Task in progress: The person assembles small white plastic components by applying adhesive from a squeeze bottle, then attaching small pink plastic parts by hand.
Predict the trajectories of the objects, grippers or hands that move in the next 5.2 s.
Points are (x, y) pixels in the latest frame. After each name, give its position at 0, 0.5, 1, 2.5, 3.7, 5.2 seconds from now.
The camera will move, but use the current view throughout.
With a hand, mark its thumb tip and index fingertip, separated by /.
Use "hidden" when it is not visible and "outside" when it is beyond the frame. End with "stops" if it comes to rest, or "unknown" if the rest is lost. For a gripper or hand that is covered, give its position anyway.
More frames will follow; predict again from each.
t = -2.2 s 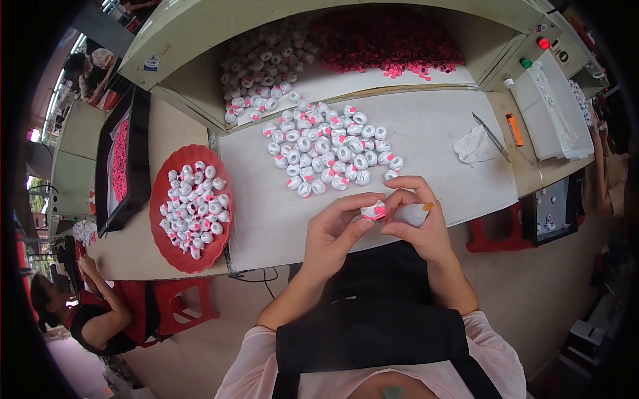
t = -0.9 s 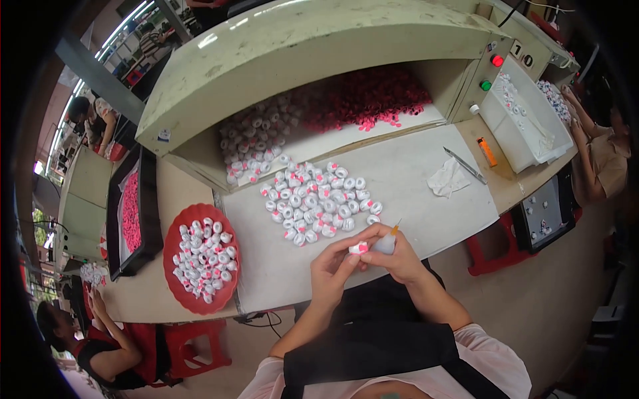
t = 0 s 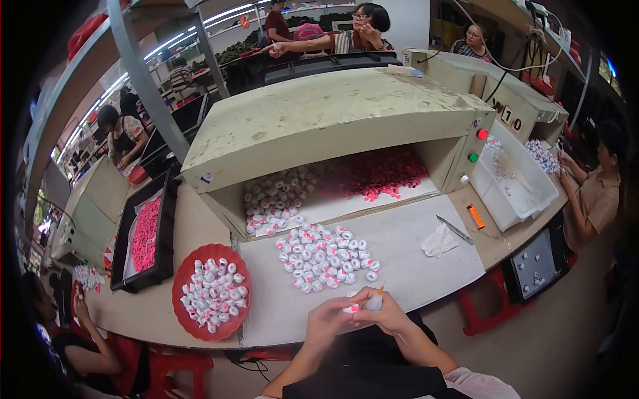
translucent glue squeeze bottle with orange nozzle: (373, 302) (367, 297) (399, 281) (395, 281) (379, 312) (386, 296)
white plastic toy head with pink bow: (351, 308) (274, 308) hidden hidden hidden hidden
white plastic toy head with pink bow: hidden hidden hidden (319, 249) (332, 296) (325, 294)
left hand: (348, 315)/(347, 303) (286, 313)/(278, 300) (305, 192)/(303, 179) (321, 254)/(319, 239) (337, 307)/(325, 289) (330, 304)/(321, 286)
right hand: (354, 317)/(352, 305) (346, 308)/(340, 290) (379, 289)/(375, 277) (392, 290)/(386, 271) (364, 330)/(385, 304) (373, 308)/(391, 289)

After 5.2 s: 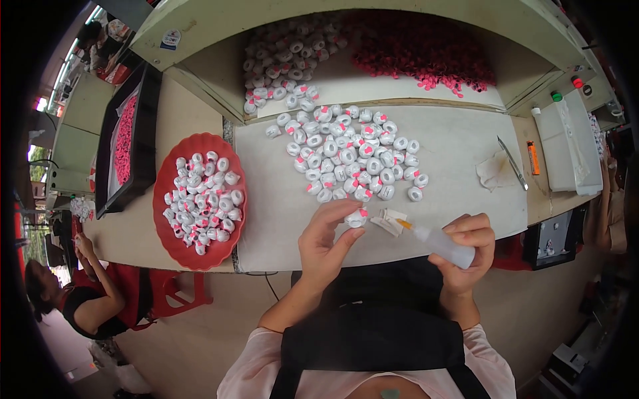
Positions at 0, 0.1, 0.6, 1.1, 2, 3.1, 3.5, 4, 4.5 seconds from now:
translucent glue squeeze bottle with orange nozzle: (444, 246) (462, 213) (375, 72) (425, 213) (413, 239) (400, 230) (388, 241) (433, 220) (470, 164)
white plastic toy head with pink bow: (356, 217) (342, 211) (331, 208) (350, 207) (378, 235) (368, 228) (352, 246) hidden hidden
small pink plastic part: hidden hidden hidden (382, 217) (386, 241) hidden hidden hidden hidden
left hand: (361, 232)/(354, 206) (350, 225)/(340, 200) (337, 223)/(327, 198) (353, 221)/(346, 194) (373, 248)/(379, 226) (354, 236)/(353, 213) (345, 254)/(340, 235) (213, 217)/(194, 193) (300, 74)/(287, 60)
right hand: (423, 259)/(454, 240) (441, 219)/(462, 202) (376, 82)/(384, 76) (393, 214)/(393, 208) (385, 250)/(393, 230) (379, 250)/(375, 231) (361, 257)/(358, 239) (412, 224)/(413, 200) (462, 172)/(464, 151)

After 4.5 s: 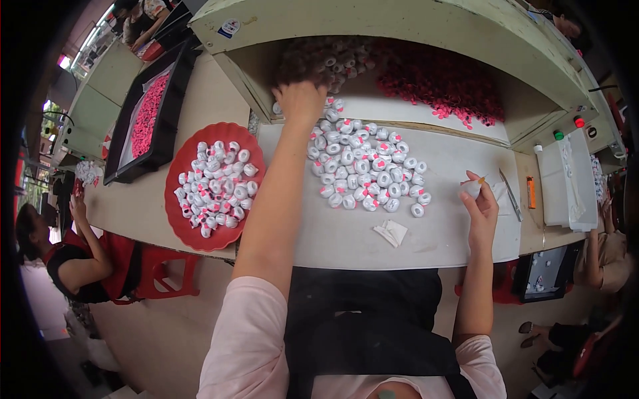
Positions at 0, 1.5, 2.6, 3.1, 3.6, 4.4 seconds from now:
translucent glue squeeze bottle with orange nozzle: (471, 189) (468, 176) (471, 176) (465, 213) (453, 263) (430, 281)
white plastic toy head with pink bow: hidden hidden hidden (392, 212) (376, 228) (374, 232)
handful of white plastic toy heads: (305, 80) (319, 111) stops
left hand: (328, 87)/(319, 72) (242, 122)/(236, 124) (392, 195)/(400, 181) (392, 226)/(395, 205) (378, 242)/(373, 213) (379, 249)/(373, 218)
right hand: (463, 196)/(467, 177) (303, 151)/(295, 144) (471, 185)/(493, 168) (458, 218)/(467, 197) (432, 278)/(467, 251) (404, 297)/(444, 274)

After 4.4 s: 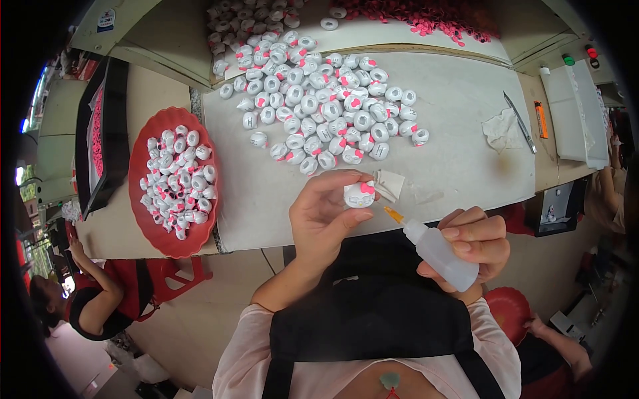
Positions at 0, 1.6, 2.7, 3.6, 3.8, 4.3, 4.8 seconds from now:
translucent glue squeeze bottle with orange nozzle: (439, 255) (393, 15) (419, 191) (405, 196) (410, 199) (385, 195) (411, 200)
white plastic toy head with pink bow: (358, 195) (317, 175) (370, 195) (368, 201) (375, 201) (360, 206) (377, 212)
left hand: (369, 216)/(353, 177) (324, 193)/(310, 158) (372, 213)/(370, 184) (364, 216)/(368, 192) (369, 213)/(374, 189) (354, 211)/(349, 187) (374, 228)/(379, 212)
right hand: (409, 276)/(457, 252) (393, 22)/(397, 13) (387, 203)/(396, 192) (375, 217)/(373, 191) (381, 211)/(380, 188) (366, 222)/(362, 196) (384, 225)/(382, 203)

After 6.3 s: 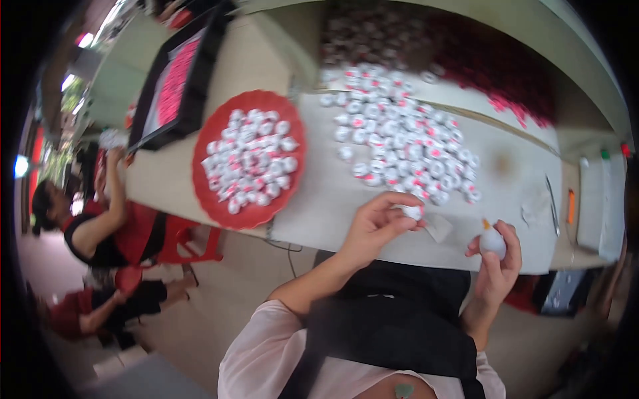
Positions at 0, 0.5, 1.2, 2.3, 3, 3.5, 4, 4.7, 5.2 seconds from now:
translucent glue squeeze bottle with orange nozzle: (491, 241) (509, 273) (608, 258) (475, 276) (469, 276) (503, 242) (474, 87) (465, 239) (462, 237)
white plastic toy head with pink bow: (411, 211) (430, 218) (429, 206) (427, 221) (431, 226) (405, 200) (390, 204) (421, 216) (424, 231)
left hand: (413, 227)/(419, 206) (426, 232)/(425, 204) (425, 220)/(424, 192) (425, 240)/(426, 210) (427, 243)/(433, 214) (405, 216)/(406, 186) (390, 219)/(390, 189) (418, 228)/(424, 205) (421, 245)/(428, 220)
right hand: (485, 254)/(496, 229) (492, 274)/(522, 265) (605, 266)/(612, 252) (448, 281)/(488, 269) (445, 285)/(481, 271) (482, 240)/(507, 227) (474, 95)/(475, 81) (437, 236)/(441, 232) (434, 241)/(447, 222)

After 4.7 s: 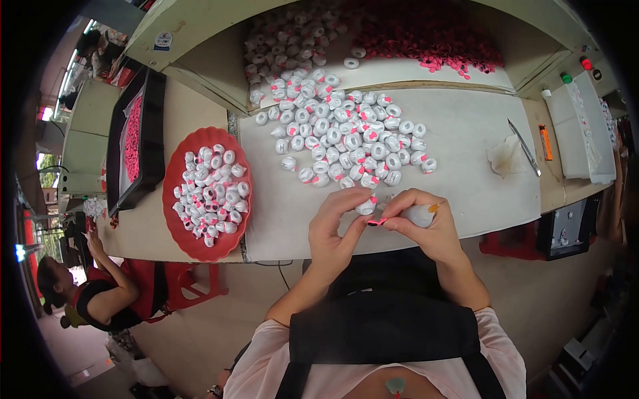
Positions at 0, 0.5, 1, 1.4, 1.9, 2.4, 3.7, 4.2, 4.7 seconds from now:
translucent glue squeeze bottle with orange nozzle: (419, 214) (417, 214) (415, 219) (416, 223) (410, 223) (428, 216) (447, 263) stops
white plastic toy head with pink bow: (366, 205) (373, 219) (385, 227) (388, 223) (359, 228) hidden hidden hidden hidden
white plastic toy head with pink bow: hidden hidden hidden hidden hidden (306, 174) (385, 220) stops
small pink plastic part: (376, 222) (376, 227) (387, 234) hidden hidden hidden hidden hidden hidden
left hand: (369, 218)/(365, 195) (374, 234)/(372, 208) (375, 241)/(380, 221) (378, 232)/(385, 216) (360, 240)/(358, 222) (303, 184)/(296, 177) (392, 237)/(379, 206) (390, 235)/(380, 205) (393, 235)/(385, 207)
right hand: (388, 221)/(392, 216) (387, 226)/(396, 203) (387, 238)/(385, 218) (388, 231)/(390, 212) (393, 231)/(391, 199) (431, 228)/(426, 192) (422, 279)/(460, 256) stops

